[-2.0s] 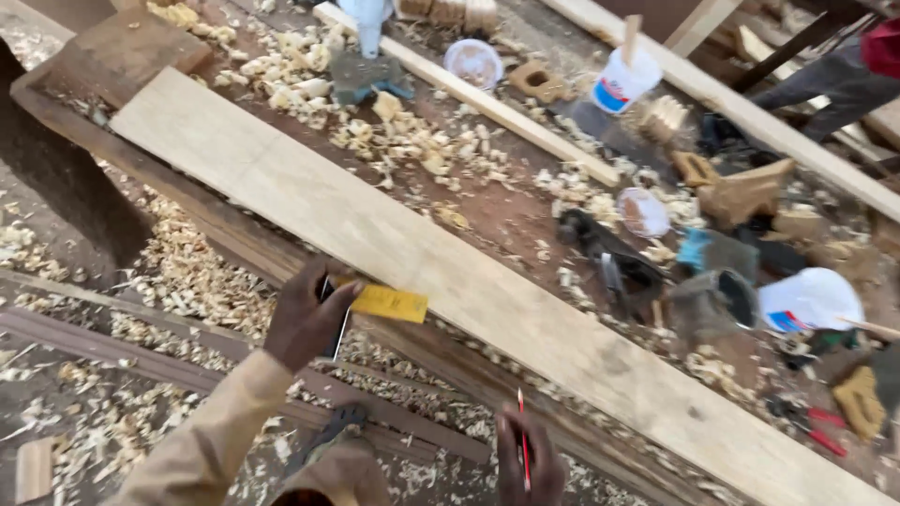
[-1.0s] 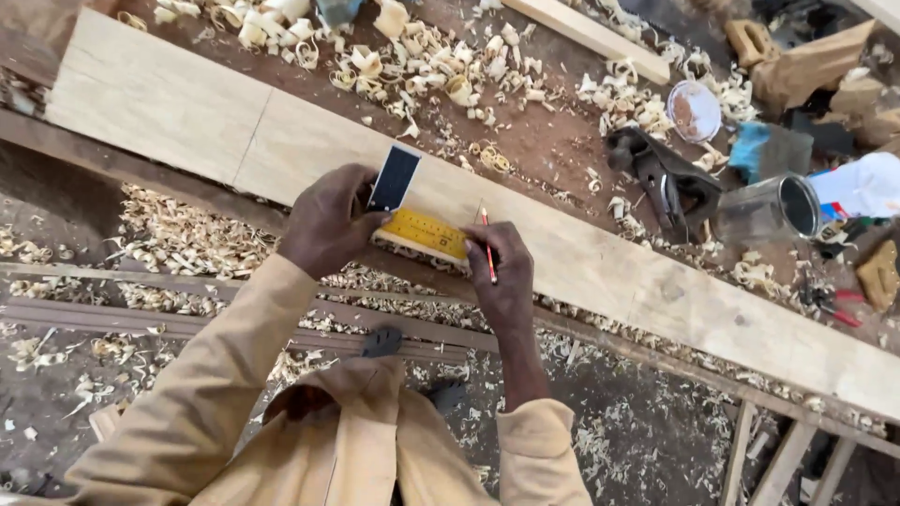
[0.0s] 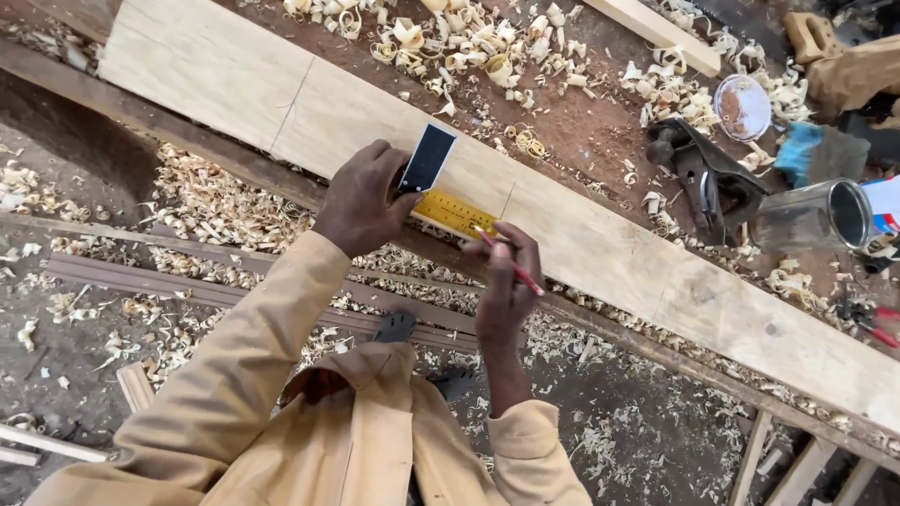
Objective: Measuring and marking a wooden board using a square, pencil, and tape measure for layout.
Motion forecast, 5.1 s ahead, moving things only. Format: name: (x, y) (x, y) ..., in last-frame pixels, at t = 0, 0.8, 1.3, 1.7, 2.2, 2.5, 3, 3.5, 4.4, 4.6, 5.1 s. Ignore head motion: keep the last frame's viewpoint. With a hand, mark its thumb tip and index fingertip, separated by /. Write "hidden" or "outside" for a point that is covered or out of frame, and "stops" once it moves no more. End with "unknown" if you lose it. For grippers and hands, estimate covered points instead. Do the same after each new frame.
try square with yellow blade and black handle: (435, 205) (435, 203) (434, 202) (436, 203) (435, 202) (435, 204) (448, 220) (454, 259) (479, 270) (477, 276) (479, 278)
red pencil: (510, 263) (475, 248) (474, 245) (475, 244) (473, 244) (476, 245) (574, 254) (563, 229) (571, 215) stops
left hand: (419, 204)/(412, 166) (416, 200)/(409, 164) (416, 198)/(408, 162) (417, 198)/(409, 161) (417, 198)/(409, 161) (418, 197)/(409, 162) (430, 219)/(408, 198) (457, 270)/(443, 263) (479, 274)/(465, 261) stops
right hand: (501, 244)/(493, 224) (453, 233)/(450, 223) (450, 232)/(446, 222) (449, 229)/(447, 222) (448, 229)/(445, 221) (452, 228)/(449, 219) (554, 230)/(546, 216) (535, 211)/(531, 202) (541, 221)/(531, 216) (542, 222)/(536, 219) (548, 223)/(539, 220)

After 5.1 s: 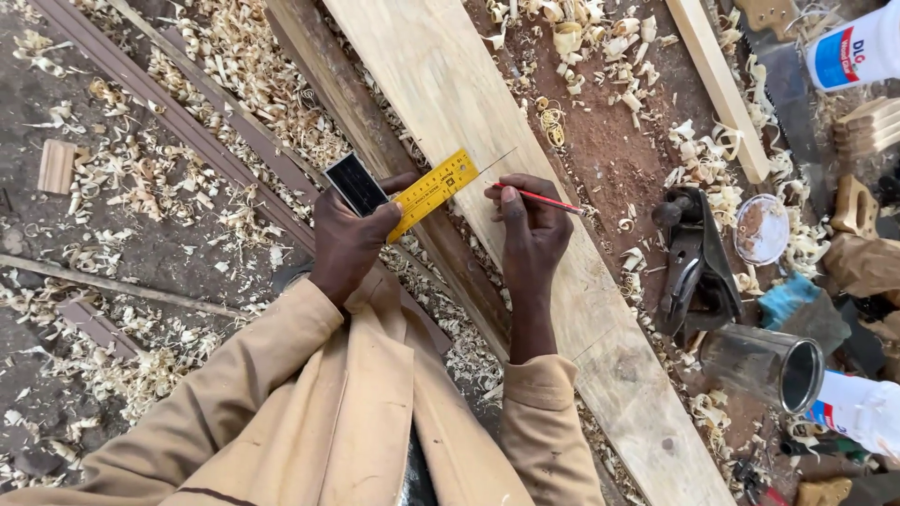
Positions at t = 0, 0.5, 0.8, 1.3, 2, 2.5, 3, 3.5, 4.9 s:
try square with yellow blade and black handle: (411, 205) (414, 203) (419, 200) (420, 199) (422, 192) (417, 181) (450, 236) (427, 202) (428, 189)
red pencil: (539, 198) (530, 199) (532, 183) (532, 184) (555, 181) (615, 216) (668, 365) (632, 315) (539, 169)
left hand: (409, 205)/(404, 185) (420, 198)/(399, 184) (421, 202)/(405, 178) (421, 202)/(405, 178) (417, 196)/(405, 180) (417, 187)/(398, 162) (446, 241)/(407, 224) (420, 208)/(342, 187) (413, 191)/(350, 160)
right hand: (510, 185)/(503, 181) (502, 185)/(499, 181) (504, 172)/(500, 169) (504, 174)/(498, 174) (519, 165)/(515, 162) (602, 181)/(601, 167) (649, 341)/(638, 325) (609, 301)/(593, 282) (518, 174)/(505, 172)

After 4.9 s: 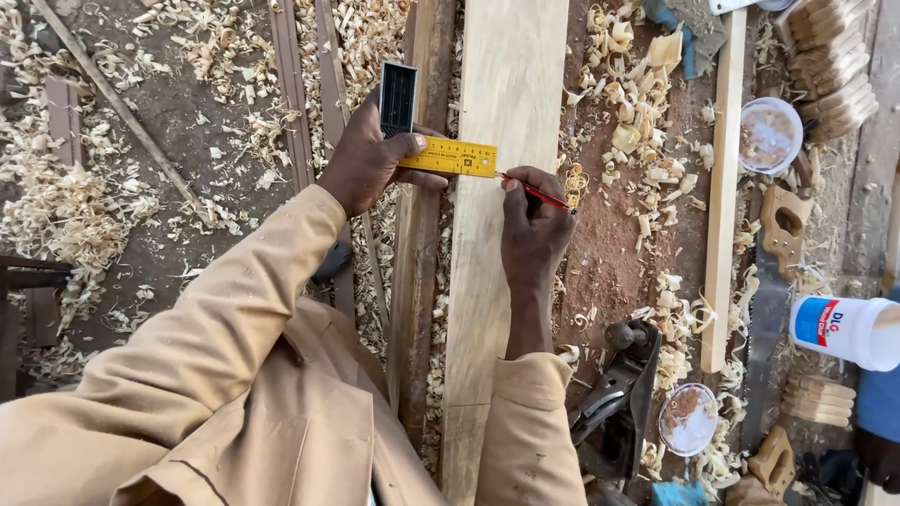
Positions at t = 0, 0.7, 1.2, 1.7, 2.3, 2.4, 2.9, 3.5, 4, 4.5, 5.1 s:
try square with yellow blade and black handle: (435, 155) (436, 154) (428, 224) (417, 387) (416, 415) (413, 414) (414, 417) (415, 413) (408, 434) outside outside
red pencil: (536, 193) (534, 196) (551, 278) (530, 438) (516, 469) (509, 468) (510, 466) (511, 466) outside outside outside
left hand: (421, 139)/(389, 84) (421, 140)/(385, 82) (418, 211)/(400, 164) (406, 386)/(393, 323) (400, 417)/(391, 358) (403, 416)/(394, 358) (399, 414)/(391, 360) (402, 414)/(391, 353) (400, 436)/(392, 378) outside outside
right hand: (517, 184)/(507, 177) (514, 189)/(505, 182) (531, 265)/(524, 258) (507, 422)/(504, 408) (498, 455)/(491, 447) (495, 452)/(487, 446) (491, 454)/(484, 452) (495, 454)/(485, 449) outside outside outside

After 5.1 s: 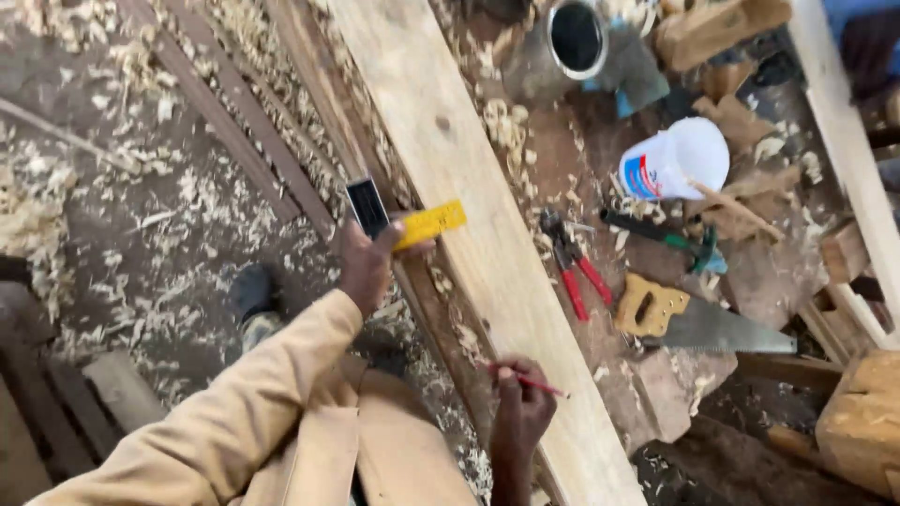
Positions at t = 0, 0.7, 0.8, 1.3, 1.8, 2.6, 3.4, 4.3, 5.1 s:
try square with yellow blade and black handle: (412, 228) (423, 236) (423, 236) (422, 230) (445, 288) (517, 430) (517, 426) (506, 411) (539, 430)
red pencil: (527, 379) (519, 223) (514, 227) (512, 223) (552, 250) (614, 421) (615, 428) (605, 427) (625, 455)
left hand: (402, 221)/(376, 192) (414, 232)/(388, 216) (428, 231)/(393, 235) (411, 223)/(379, 198) (440, 287)/(409, 289) (512, 435)/(481, 402) (508, 434)/(482, 409) (488, 424)/(466, 397) (537, 433)/(518, 406)
right hand: (504, 372)/(495, 365) (496, 222)/(492, 220) (494, 225)/(488, 223) (486, 221)/(484, 220) (531, 245)/(525, 244) (591, 418)/(587, 414) (595, 425)/(589, 420) (584, 425)/(580, 424) (615, 440)/(611, 425)

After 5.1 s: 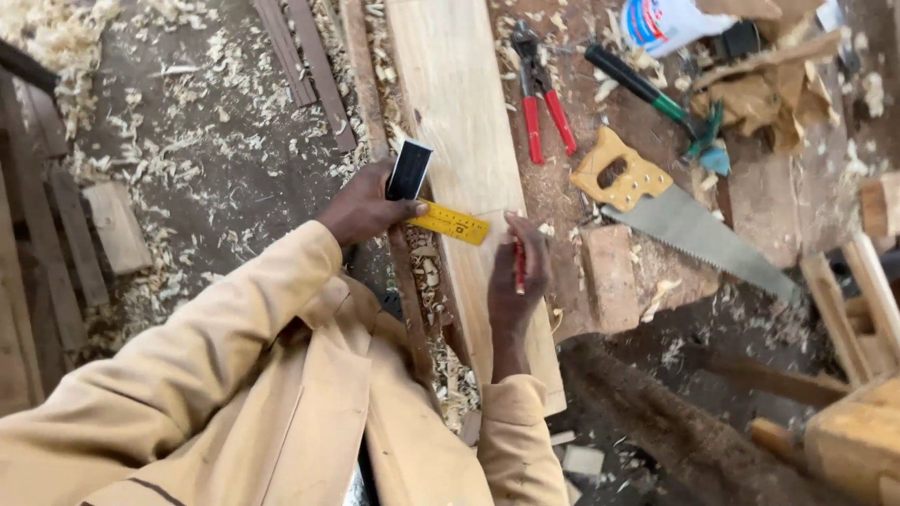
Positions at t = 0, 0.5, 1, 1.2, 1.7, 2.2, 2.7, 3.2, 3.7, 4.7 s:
try square with yellow blade and black handle: (432, 216) (451, 219) (441, 214) (442, 212) (443, 216) (442, 217) (441, 214) (439, 215) (296, 50) outside
red pencil: (517, 257) (479, 284) (455, 283) (458, 285) (472, 298) (452, 305) (452, 303) (453, 309) (452, 302) outside
left hand: (425, 212)/(416, 186) (442, 208)/(449, 174) (441, 202)/(443, 165) (438, 205)/(446, 166) (441, 205)/(449, 168) (441, 206)/(447, 167) (442, 203)/(446, 166) (436, 204)/(445, 170) (276, 31)/(285, 26) outside
right hand: (510, 235)/(510, 219) (475, 261)/(485, 254) (457, 259)/(464, 252) (458, 254)/(465, 251) (477, 266)/(484, 261) (446, 282)/(452, 277) (447, 282)/(450, 274) (445, 280)/(447, 272) (459, 282)/(456, 278) outside

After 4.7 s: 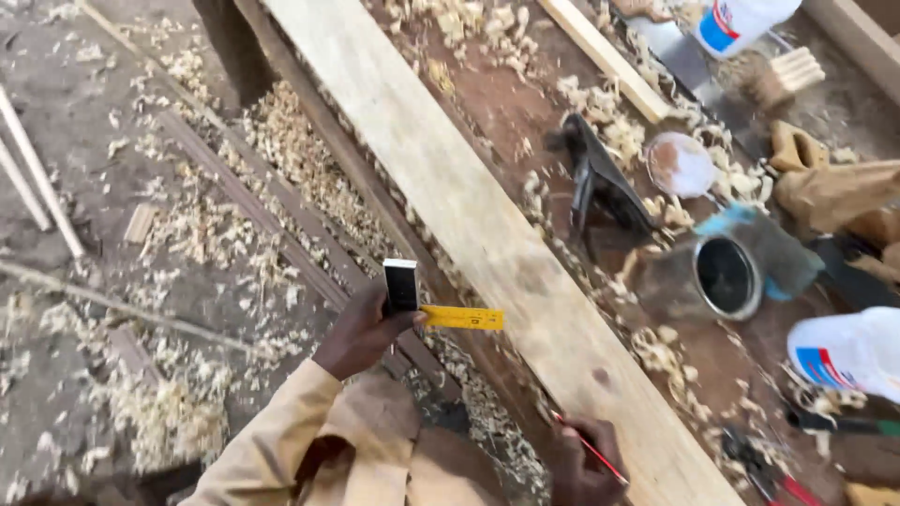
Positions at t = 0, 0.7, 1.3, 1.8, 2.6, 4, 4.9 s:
try square with yellow blade and black handle: (442, 316) (357, 70) (370, 72) (368, 70) (326, 48) (329, 56) (339, 22)
red pencil: (591, 448) (434, 279) (399, 131) (400, 138) (394, 134) (389, 140) (379, 102)
left hand: (425, 315)/(414, 312) (348, 57)/(369, 36) (365, 69)/(371, 39) (360, 64)/(367, 37) (315, 44)/(322, 23) (318, 74)/(340, 30) (293, 58)/(335, 28)
right hand: (569, 429)/(560, 420) (422, 267)/(423, 261) (385, 116)/(391, 126) (386, 123)/(391, 129) (381, 120)/(384, 126) (379, 128)/(377, 114) (379, 90)/(394, 85)

